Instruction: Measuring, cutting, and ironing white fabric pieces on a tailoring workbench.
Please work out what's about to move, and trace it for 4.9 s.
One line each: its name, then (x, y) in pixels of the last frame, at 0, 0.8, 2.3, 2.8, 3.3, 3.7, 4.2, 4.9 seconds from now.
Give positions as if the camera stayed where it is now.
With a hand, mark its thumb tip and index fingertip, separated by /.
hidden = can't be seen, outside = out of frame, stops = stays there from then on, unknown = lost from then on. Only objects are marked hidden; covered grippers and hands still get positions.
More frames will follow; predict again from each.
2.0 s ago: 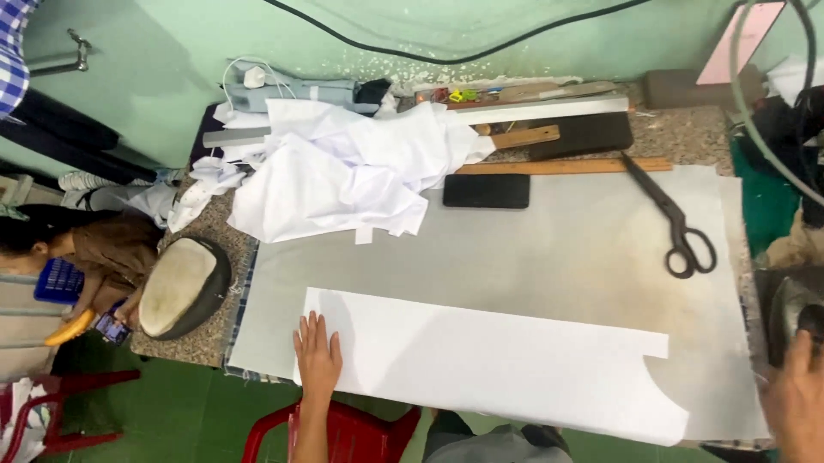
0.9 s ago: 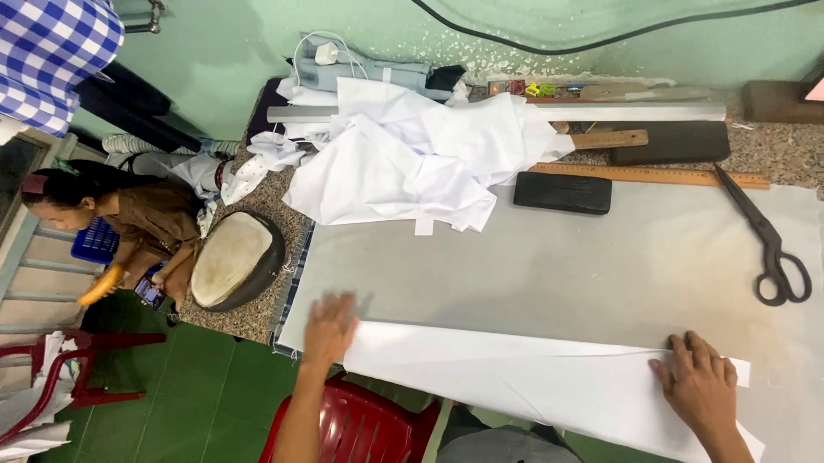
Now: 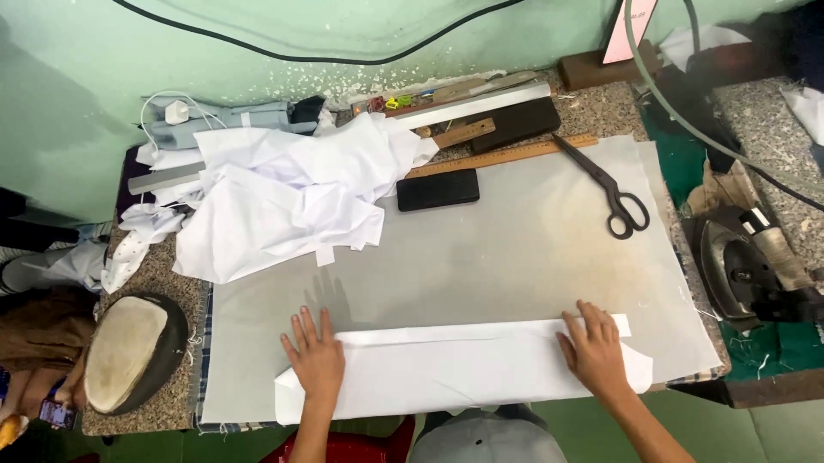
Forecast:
steam iron: (747, 270) (747, 270) (747, 270) (747, 270) (748, 265) (675, 286) (449, 330) (645, 324)
left hand: (335, 344)/(325, 311) (326, 357)/(312, 342) (337, 404)/(307, 385) (487, 362)/(454, 334) (675, 379)/(645, 335) (471, 352)/(438, 328) (346, 332)/(319, 311) (340, 331)/(314, 309)
right hand: (559, 336)/(565, 315) (568, 335)/(579, 311) (586, 401)/(598, 364) (745, 305)/(785, 266) (748, 240)/(754, 234) (657, 282)/(679, 259) (421, 315)/(441, 312) (637, 292)/(662, 306)

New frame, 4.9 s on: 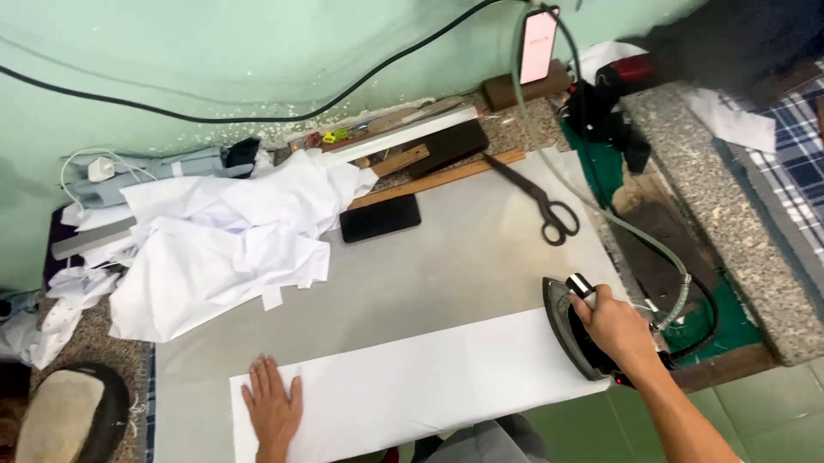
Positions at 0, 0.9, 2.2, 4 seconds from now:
steam iron: (586, 329) (666, 247) stops
long silver metal ruler: (328, 157) (328, 157) (360, 162) (403, 331)
left hand: (296, 378)/(267, 359) (372, 385)/(341, 366) (367, 181)/(371, 149) (154, 375)/(122, 368)
right hand: (575, 298)/(600, 309) (682, 287)/(695, 241) (429, 272)/(445, 248) (500, 407)/(518, 378)

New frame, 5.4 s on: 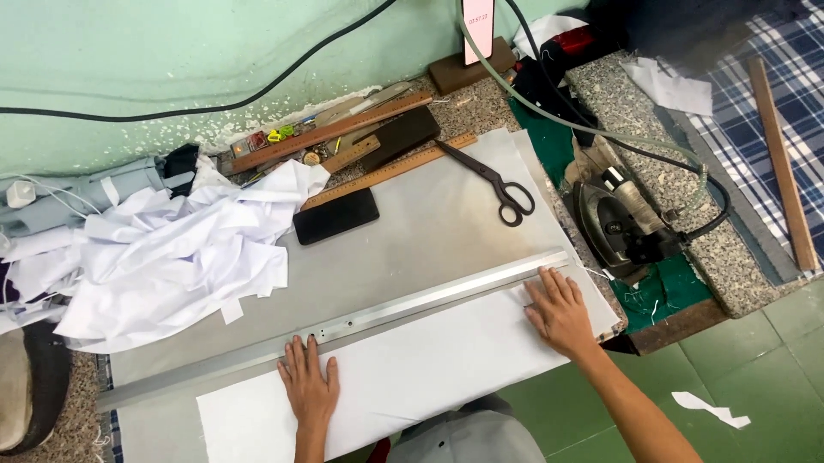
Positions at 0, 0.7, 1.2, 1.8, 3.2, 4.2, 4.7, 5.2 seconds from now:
left hand: (331, 359)/(309, 337) (341, 359)/(316, 335) (342, 360)/(316, 339) (337, 363)/(309, 345) (336, 361)/(311, 345) (335, 393)/(325, 392) (311, 397)/(298, 395) (347, 341)/(344, 323)
right hand: (526, 310)/(525, 284) (510, 310)/(517, 276) (516, 310)/(523, 275) (518, 311)/(529, 271) (524, 311)/(536, 272) (370, 395)/(374, 387) (523, 310)/(530, 299) (538, 278)/(531, 263)

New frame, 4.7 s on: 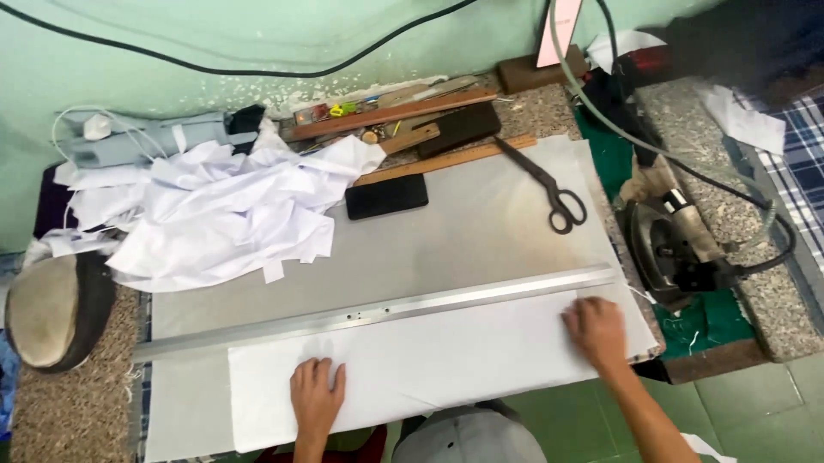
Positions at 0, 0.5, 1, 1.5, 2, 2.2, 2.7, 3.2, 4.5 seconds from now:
long silver metal ruler: (376, 313) (387, 308) (378, 303) (387, 336) (388, 335) (382, 335) (378, 336) stops
left hand: (342, 366)/(330, 361) (383, 318)/(382, 300) (365, 316)/(375, 300) (364, 352)/(380, 330) (360, 361)/(344, 341) (349, 370)/(328, 346) (344, 371)/(319, 346) (341, 369)/(317, 344) (339, 364)/(311, 343)
right hand: (563, 317)/(572, 307) (582, 288)/(577, 272) (583, 285)/(577, 270) (589, 313)/(581, 295) (590, 318)/(594, 297) (586, 323)/(587, 300) (570, 322)/(578, 298) (571, 321)/(577, 298) (576, 318)/(582, 299)

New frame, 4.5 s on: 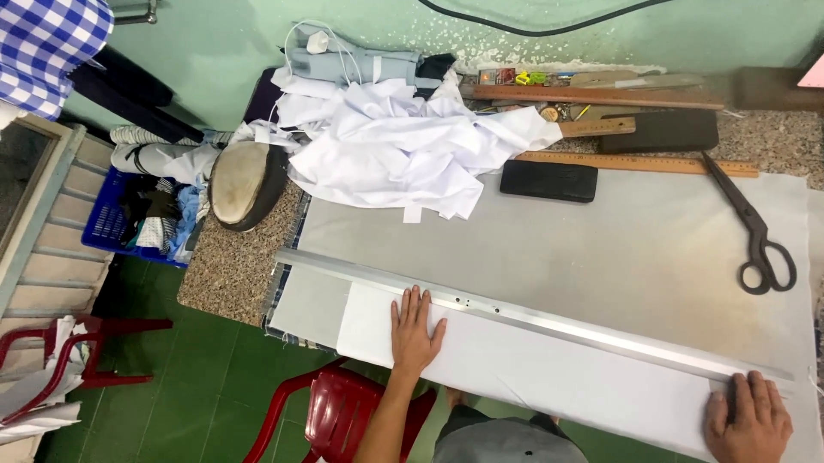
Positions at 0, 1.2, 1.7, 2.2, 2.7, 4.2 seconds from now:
long silver metal ruler: (487, 309) (508, 304) (593, 310) (602, 313) (569, 300) (562, 171)

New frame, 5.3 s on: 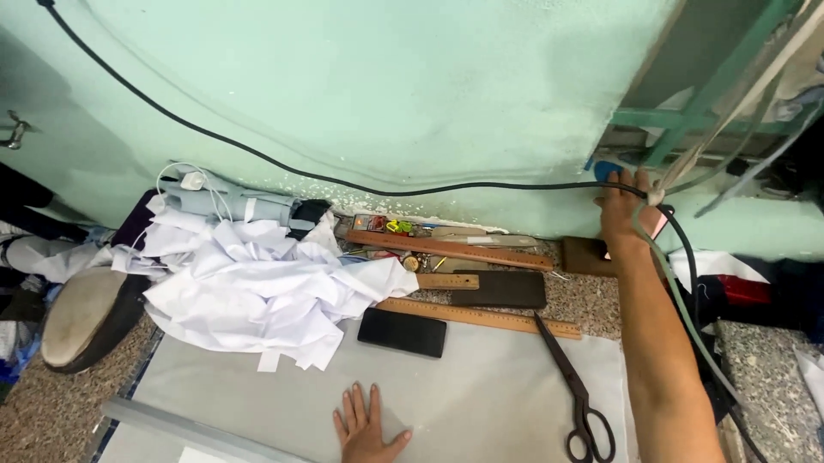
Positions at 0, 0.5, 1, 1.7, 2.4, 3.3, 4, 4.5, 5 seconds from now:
long silver metal ruler: (238, 448) (238, 448) (238, 448) (238, 448) outside outside outside outside outside
blue tailor's chalk: (606, 171) (601, 225) outside outside outside outside outside outside (458, 423)
left hand: (413, 431)/(372, 387) (408, 439)/(372, 389) (399, 447)/(372, 397) (359, 457)/(368, 407) outside outside outside outside outside/(322, 450)
right hand: (601, 194)/(613, 179) (600, 230)/(609, 235) outside outside outside outside outside outside (453, 426)/(476, 417)

